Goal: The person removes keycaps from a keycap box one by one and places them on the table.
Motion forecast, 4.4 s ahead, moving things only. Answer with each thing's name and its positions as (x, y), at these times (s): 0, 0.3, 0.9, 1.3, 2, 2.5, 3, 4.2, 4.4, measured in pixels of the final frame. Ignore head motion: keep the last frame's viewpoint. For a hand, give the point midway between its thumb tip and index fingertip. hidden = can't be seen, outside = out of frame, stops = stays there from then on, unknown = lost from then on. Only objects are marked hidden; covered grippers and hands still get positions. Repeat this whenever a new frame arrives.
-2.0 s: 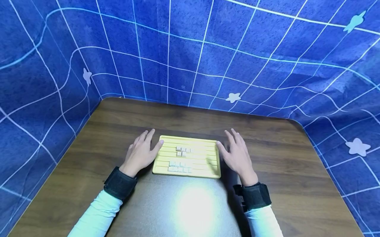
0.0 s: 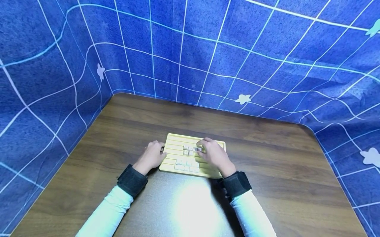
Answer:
small white keycap: (195, 149) (195, 149) (195, 149) (196, 149) (196, 148) (197, 149) (205, 145) (225, 144) (228, 144)
right hand: (193, 149) (194, 149) (195, 150) (195, 151) (196, 151) (196, 149) (201, 146) (220, 144) (224, 144)

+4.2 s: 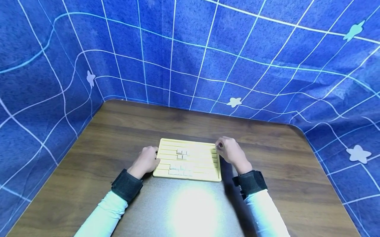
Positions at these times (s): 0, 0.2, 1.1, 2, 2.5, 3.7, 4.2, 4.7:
small white keycap: (217, 147) (221, 147) (231, 150) (232, 152) (232, 152) hidden hidden (233, 153)
right hand: (213, 147) (216, 147) (228, 151) (228, 153) (229, 153) (215, 144) (202, 141) (190, 146)

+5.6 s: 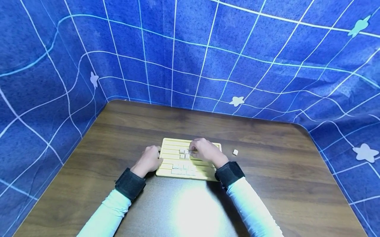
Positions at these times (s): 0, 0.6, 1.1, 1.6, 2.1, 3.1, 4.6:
small white keycap: (192, 156) (191, 156) (192, 156) (194, 154) (201, 149) (223, 146) (226, 150)
right hand: (187, 153) (187, 153) (187, 153) (190, 152) (197, 148) (218, 146) (222, 150)

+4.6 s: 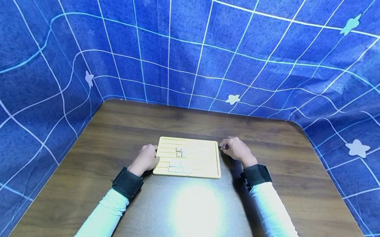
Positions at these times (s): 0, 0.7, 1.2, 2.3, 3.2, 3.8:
right hand: (218, 148) (218, 147) (218, 147) (184, 152) (181, 155) (180, 155)

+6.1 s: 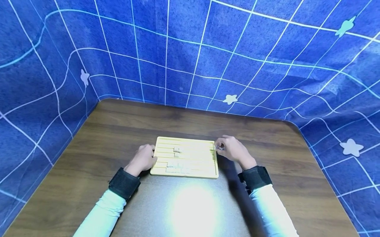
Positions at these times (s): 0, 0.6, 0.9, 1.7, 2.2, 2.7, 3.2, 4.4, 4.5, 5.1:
small white keycap: (217, 148) (223, 151) stops
right hand: (212, 148) (218, 152) (220, 151) (221, 152) (221, 150) (213, 146) (195, 143) (178, 150) stops

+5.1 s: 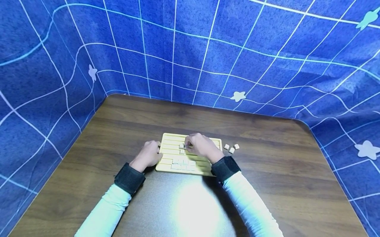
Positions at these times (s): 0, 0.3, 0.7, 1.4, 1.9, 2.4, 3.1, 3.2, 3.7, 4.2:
small white keycap: (186, 147) (186, 147) (191, 145) (205, 142) (222, 138) (238, 140) (241, 144) stops
right hand: (183, 147) (184, 147) (188, 145) (202, 142) (219, 137) (234, 139) (238, 145) stops

